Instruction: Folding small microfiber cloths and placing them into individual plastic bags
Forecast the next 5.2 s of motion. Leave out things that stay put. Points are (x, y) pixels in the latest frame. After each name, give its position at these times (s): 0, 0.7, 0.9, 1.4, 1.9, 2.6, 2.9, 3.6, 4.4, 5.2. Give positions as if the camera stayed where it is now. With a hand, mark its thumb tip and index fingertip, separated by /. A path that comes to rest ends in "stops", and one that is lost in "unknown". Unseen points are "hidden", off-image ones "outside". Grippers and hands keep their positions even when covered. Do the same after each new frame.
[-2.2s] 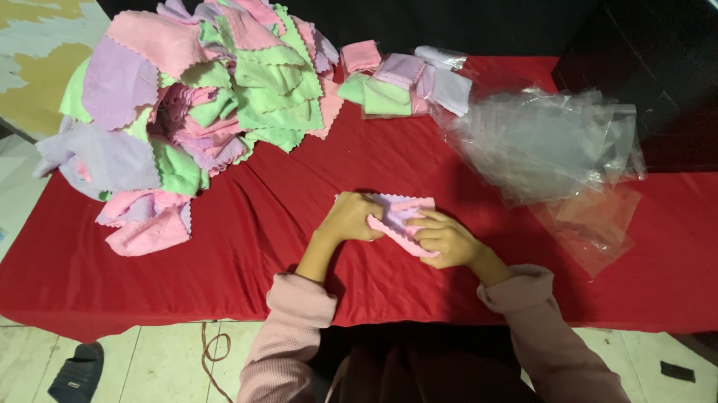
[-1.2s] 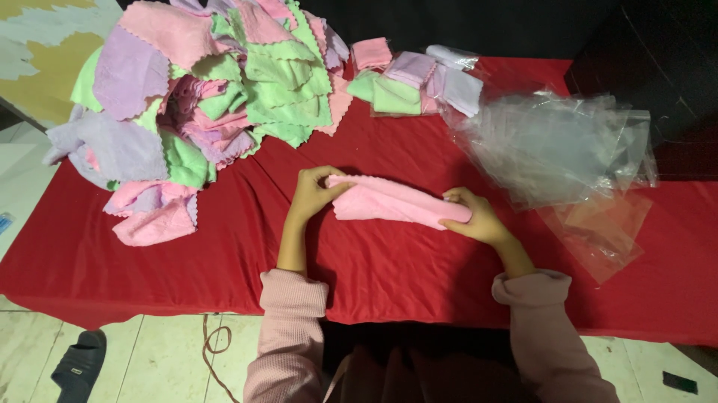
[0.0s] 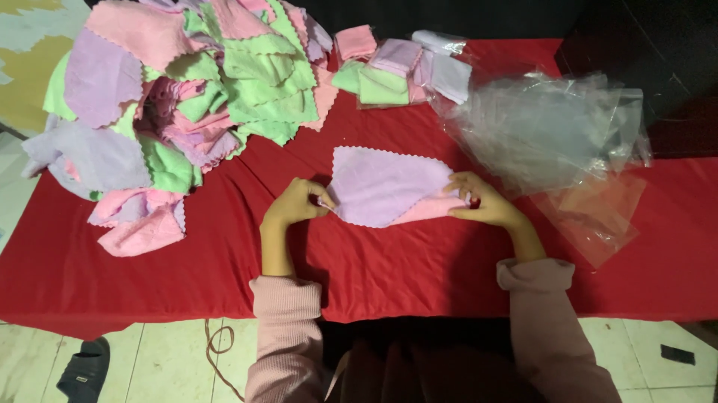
pink and lilac cloth: (395, 188) (396, 215) (397, 204) (392, 203) (398, 204) (421, 202) (419, 200) (423, 200) (423, 201) (418, 196)
left hand: (330, 213)/(336, 208) (339, 190)/(328, 175) (334, 181)/(335, 176) (340, 202)/(338, 184) (348, 211)/(340, 171) (385, 203)/(380, 161) (386, 226)/(387, 188) (393, 242)/(397, 192) (388, 251)/(396, 202) (461, 247)/(448, 208)
right hand: (450, 215)/(450, 177) (447, 192)/(457, 170) (451, 175)/(451, 167) (421, 200)/(412, 185) (404, 181)/(394, 172) (387, 185)/(398, 168) (391, 196)/(391, 168) (405, 208)/(402, 168) (387, 180)/(385, 162) (435, 168)/(445, 146)

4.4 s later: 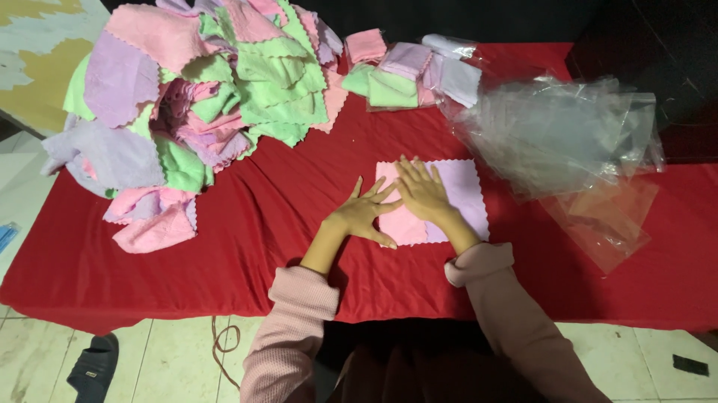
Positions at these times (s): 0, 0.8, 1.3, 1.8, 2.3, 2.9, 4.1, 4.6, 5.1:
pink and lilac cloth: (431, 203) (427, 197) (405, 202) (402, 200) (400, 200) (400, 198) (407, 183) (404, 183) (402, 185)
left hand: (396, 252)/(404, 204) (469, 248)/(456, 209) (407, 208)/(389, 185) (394, 221)/(395, 211) (393, 231)/(384, 213) (384, 222)/(381, 213) (387, 198)/(384, 190) (386, 198)/(394, 184) (391, 213)/(394, 182)
right hand: (395, 181)/(393, 164) (444, 169)/(454, 147) (403, 183)/(396, 160) (412, 163)/(412, 155) (402, 159)/(406, 147) (411, 170)/(404, 154) (431, 191)/(433, 186) (423, 188)/(419, 176) (409, 208)/(406, 175)

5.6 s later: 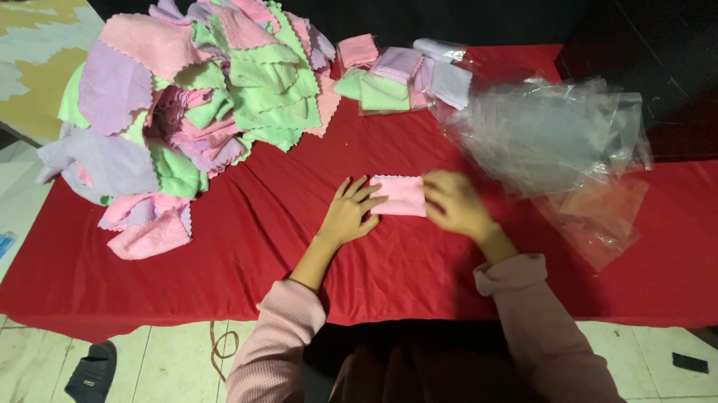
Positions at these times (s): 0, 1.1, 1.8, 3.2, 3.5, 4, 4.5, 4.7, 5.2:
pink and lilac cloth: (398, 196) (400, 205) (394, 205) (394, 205) (394, 205) (394, 205) (394, 205) (393, 204) (414, 194)
clear plastic bag: hidden (551, 173) (391, 168) (390, 204) (392, 208) (386, 167) (374, 165) (364, 161) (356, 162)
left hand: (378, 215)/(387, 200) (385, 235)/(388, 209) (363, 169)/(368, 167) (387, 205)/(367, 157) (384, 195)/(361, 170) (405, 206)/(383, 191) (360, 184)/(358, 192) (357, 184)/(359, 184) (362, 184)/(360, 171)
right hand: (422, 202)/(418, 189) (546, 149)/(544, 148) (427, 183)/(423, 186) (419, 189)/(430, 151) (411, 184)/(411, 178) (406, 188)/(412, 191) (418, 172)/(418, 169) (401, 201)/(414, 179) (422, 183)/(430, 170)

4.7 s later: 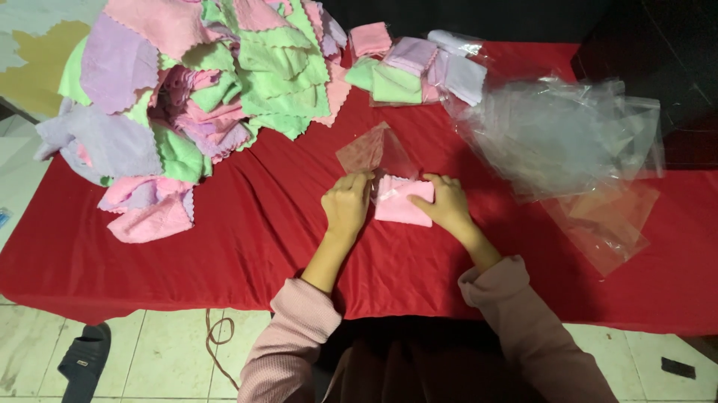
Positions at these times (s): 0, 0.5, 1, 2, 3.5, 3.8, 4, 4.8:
pink and lilac cloth: (404, 201) (427, 192) (422, 203) (424, 192) (399, 175) (395, 168) (389, 164) (403, 177)
clear plastic bag: (377, 157) (368, 157) (380, 168) (385, 161) (367, 144) (387, 161) (387, 167) (405, 187)
left hand: (368, 179)/(370, 180) (373, 179)/(371, 167) (392, 197)/(393, 180) (392, 207)/(402, 187) (393, 181)/(386, 176) (406, 194)/(402, 187) (405, 195)/(401, 191) (406, 206)/(407, 196)
right hand: (410, 199)/(424, 177) (433, 181)/(442, 168) (418, 199)/(431, 175) (434, 182)/(429, 172) (413, 186)/(418, 176) (414, 186)/(413, 178) (416, 187)/(409, 174) (425, 185)/(427, 175)

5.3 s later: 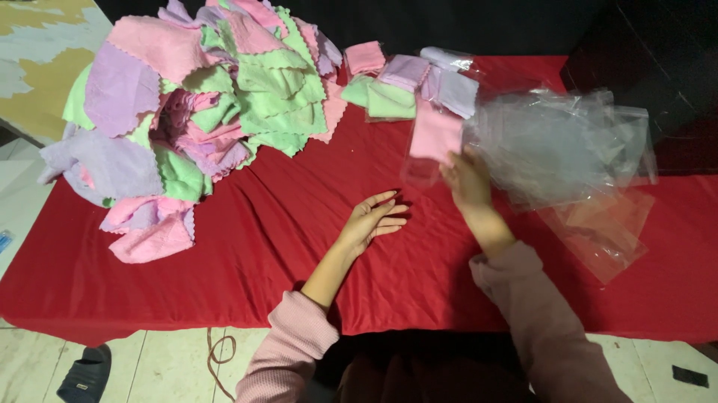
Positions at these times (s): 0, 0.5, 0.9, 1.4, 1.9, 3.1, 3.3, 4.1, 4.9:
pink and lilac cloth: (435, 133) (426, 60) stops
clear plastic bag: (432, 143) (424, 65) stops
green and lavender cloth: (279, 140) (279, 140) (279, 140) (279, 140) (276, 128) (388, 210) (390, 209) (410, 231) (410, 205)
left hand: (394, 201)/(395, 194) (393, 200)/(393, 192) (377, 194)/(377, 181) (304, 156)/(300, 132) (269, 141)/(271, 142) (412, 222)/(406, 217) (408, 218)/(408, 224) (376, 200)/(381, 203) (344, 160)/(345, 168)
right hand: (450, 152)/(461, 145) (426, 143)/(432, 130) (444, 211)/(439, 197) (451, 211)/(446, 197) (452, 214)/(446, 202) (407, 228)/(410, 197) (406, 235)/(414, 197) (415, 228)/(423, 207) (462, 188)/(459, 180)

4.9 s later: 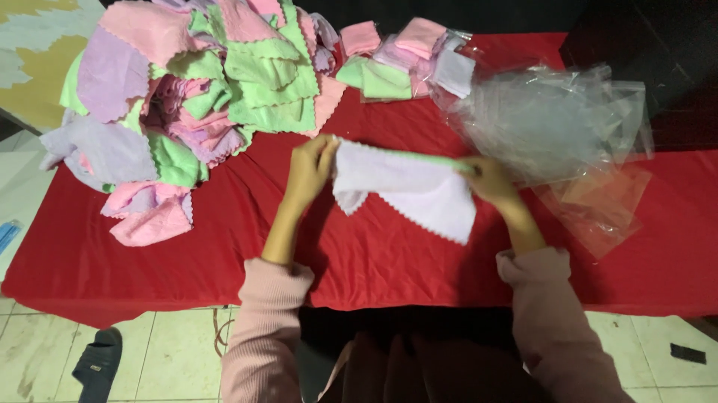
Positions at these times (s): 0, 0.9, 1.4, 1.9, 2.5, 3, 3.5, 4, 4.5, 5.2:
green and lavender cloth: (404, 186) (400, 205) (404, 198) (401, 198) (400, 201) (419, 202) stops
left hand: (337, 142)/(339, 150) (331, 219)/(329, 215) (351, 210)/(352, 186) (346, 229)/(340, 182) (347, 230)/(337, 174) (378, 228)/(375, 169) (383, 214)/(385, 181) (391, 230)/(391, 197) (403, 271)/(401, 235) (447, 268)/(452, 256)
right hand: (458, 169)/(455, 161) (472, 237)/(464, 228) (461, 176)/(456, 173) (399, 201)/(399, 180) (408, 187)/(405, 171) (393, 164)/(380, 173) (395, 182)/(405, 161) (397, 173)/(397, 149) (371, 184)/(360, 166) (448, 168)/(452, 149)

